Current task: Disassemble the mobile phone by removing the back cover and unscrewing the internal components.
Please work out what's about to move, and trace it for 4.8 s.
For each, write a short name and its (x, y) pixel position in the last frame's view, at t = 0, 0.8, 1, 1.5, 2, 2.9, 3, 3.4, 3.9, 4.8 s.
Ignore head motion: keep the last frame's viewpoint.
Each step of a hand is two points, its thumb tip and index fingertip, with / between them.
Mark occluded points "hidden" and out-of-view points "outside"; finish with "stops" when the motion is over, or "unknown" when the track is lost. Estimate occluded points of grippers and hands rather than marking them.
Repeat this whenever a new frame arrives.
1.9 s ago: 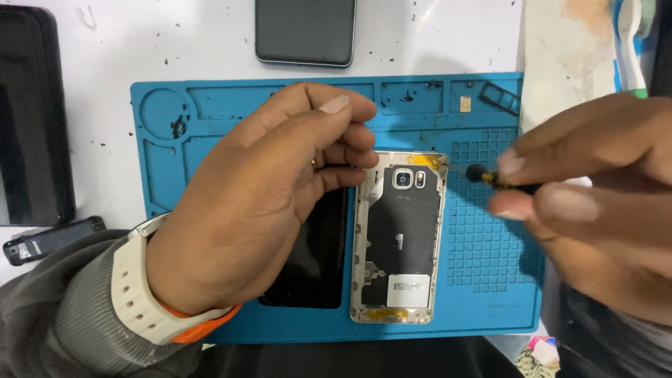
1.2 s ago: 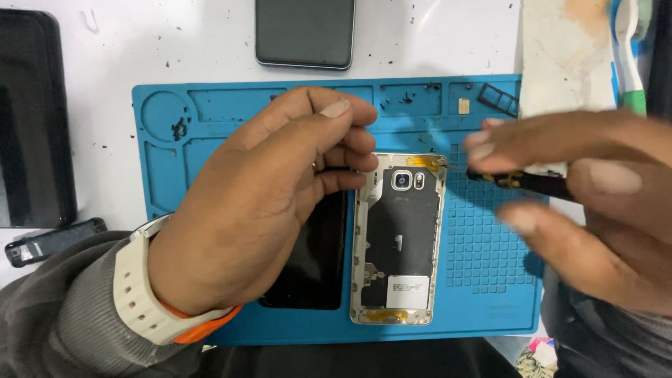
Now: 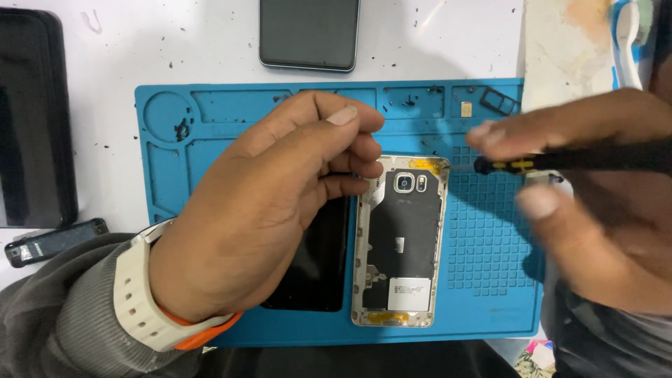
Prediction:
black and yellow precision screwdriver: (556, 161) (564, 116) (561, 91) (567, 91) (539, 107) (460, 176) (456, 172) (472, 162) (452, 221) (479, 235)
left hand: (345, 116)/(374, 134) (360, 129)/(385, 140) (365, 133)/(388, 145) (368, 138)/(393, 147) (414, 204)/(428, 215) (403, 180)/(393, 212) (403, 182)/(394, 215) (407, 185)/(400, 216) (415, 215)/(414, 241) (410, 217)/(404, 245)
right hand: (506, 188)/(514, 129) (540, 120)/(554, 85) (553, 92)/(577, 52) (582, 91)/outside (551, 106)/(587, 12) (472, 180)/(452, 155) (467, 177)/(458, 153) (472, 172)/(476, 150) (430, 222)/(429, 221) (454, 229)/(457, 240)

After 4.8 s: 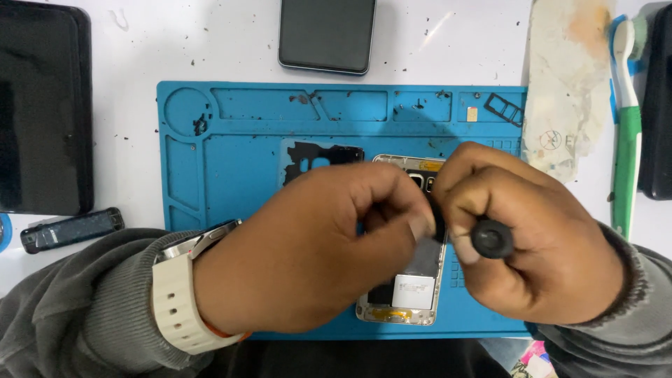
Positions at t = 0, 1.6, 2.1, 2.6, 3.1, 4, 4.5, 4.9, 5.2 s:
black and yellow precision screwdriver: (488, 237) hidden hidden (604, 145) (554, 172) (446, 152) (510, 144) (546, 166) (542, 169)
gold phone with exposed back: (407, 247) (407, 247) (407, 247) (407, 247) (407, 247) (425, 246) (431, 247) stops
black phone back cover: (318, 154) (318, 154) (318, 154) (318, 154) (318, 154) (339, 283) (350, 275) (353, 283) (353, 283)
left hand: (422, 218)/(416, 245) (319, 202)/(304, 218) (368, 195)/(343, 212) (338, 196)/(351, 191) (380, 261)/(352, 252) (377, 245)/(350, 185) (388, 244)/(354, 195) (389, 237)/(375, 200) (396, 237)/(394, 175)
right hand: (464, 231)/(466, 241) (619, 80)/(620, 63) (624, 133)/(603, 110) (611, 166)/(602, 126) (557, 154)/(534, 149) (421, 231)/(441, 117) (478, 171)/(480, 146) (545, 158)/(508, 153) (529, 168)/(503, 150)

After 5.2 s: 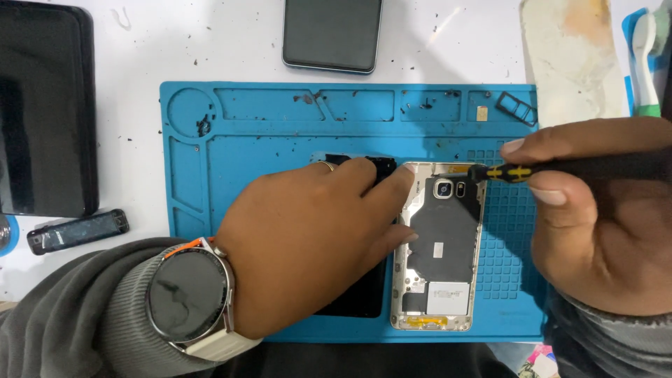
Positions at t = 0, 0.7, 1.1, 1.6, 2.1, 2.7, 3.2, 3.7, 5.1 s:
black and yellow precision screwdriver: (562, 169) (555, 174) (550, 178) (553, 175) (557, 177) (560, 166) (578, 151) (559, 139) (425, 149)
left hand: (406, 238)/(404, 174) (375, 204)/(366, 206) (365, 208)/(360, 210) (377, 200)/(392, 190) (356, 206)/(378, 179) (388, 175)/(346, 183) (388, 168)/(384, 172) (384, 193)/(372, 199) (367, 202)/(382, 194)
right hand: (548, 169)/(519, 149) (490, 200)/(477, 168) (518, 195)/(603, 102) (516, 227)/(572, 101) (516, 185)/(536, 135) (525, 203)/(648, 81) (565, 159)/(627, 51) (512, 157)/(566, 46) (432, 186)/(455, 80)

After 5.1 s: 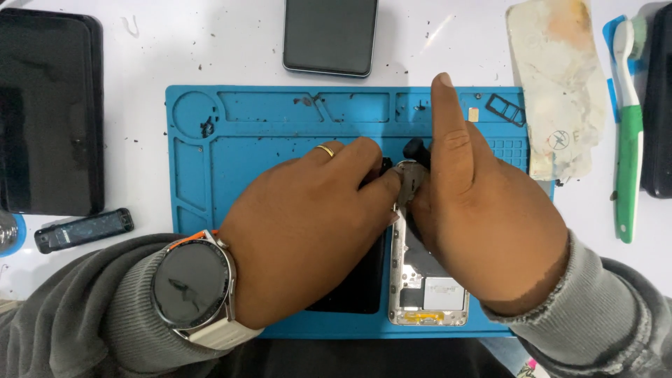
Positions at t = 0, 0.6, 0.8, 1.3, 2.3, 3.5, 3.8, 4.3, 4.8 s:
black and yellow precision screwdriver: (416, 153) (429, 149) (492, 137) (443, 173) (556, 155) (544, 162) (546, 164) (536, 188) (525, 183)
left hand: (361, 204)/(375, 197) (374, 207)/(374, 197) (389, 216)/(379, 192) (385, 211)/(381, 196) (385, 214)/(378, 196) (376, 209)/(369, 202) (375, 208)/(371, 203) (375, 211)/(371, 203) (382, 211)/(372, 202)
right hand: (423, 189)/(442, 88) (433, 191)/(454, 82) (474, 159)/(486, 71) (429, 192)/(436, 148) (547, 150)/(588, 68) (510, 181)/(594, 68) (511, 177)/(606, 65) (516, 224)/(580, 109) (493, 186)/(520, 143)

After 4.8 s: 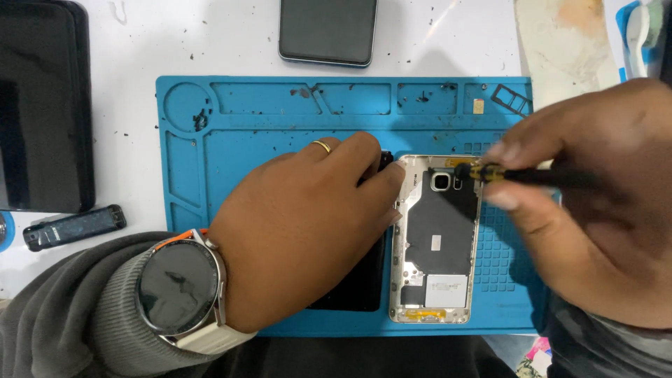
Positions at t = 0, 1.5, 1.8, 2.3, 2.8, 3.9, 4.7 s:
black and yellow precision screwdriver: (530, 176) (531, 154) (535, 156) (542, 153) (518, 152) (488, 165) (500, 163)
left hand: (381, 206)/(370, 196) (383, 203)/(368, 201) (384, 207)/(367, 201) (346, 200)/(348, 211) (354, 208)/(357, 210) (363, 205)/(373, 189) (363, 205)/(365, 199)
right hand: (497, 180)/(526, 135) (510, 176)/(628, 51) (513, 170)/(626, 41) (506, 156)/(502, 131) (499, 170)/(623, 60) (469, 172)/(424, 141) (492, 203)/(484, 125)

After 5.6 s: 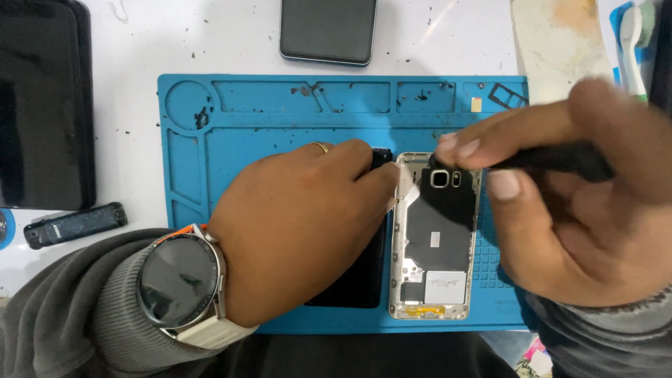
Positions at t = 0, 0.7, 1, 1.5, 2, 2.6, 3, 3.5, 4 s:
black and yellow precision screwdriver: (520, 160) (518, 159) (513, 170) (532, 146) (522, 150) (493, 177) (498, 167) (548, 97) (463, 155)
left hand: (367, 199)/(361, 206) (376, 196)/(362, 203) (368, 200)/(364, 204) (370, 198)/(363, 201) (377, 199)/(369, 199) (378, 199)/(370, 199) (368, 195)/(358, 205) (360, 171)/(363, 182) (379, 169)/(361, 190)
right hand: (511, 179)/(587, 75) (514, 178)/(623, 55) (488, 173)/(505, 138) (530, 156)/(639, 37) (528, 168)/(627, 61) (485, 214)/(529, 199) (483, 171)/(486, 147) (541, 126)/outside (442, 181)/(464, 115)

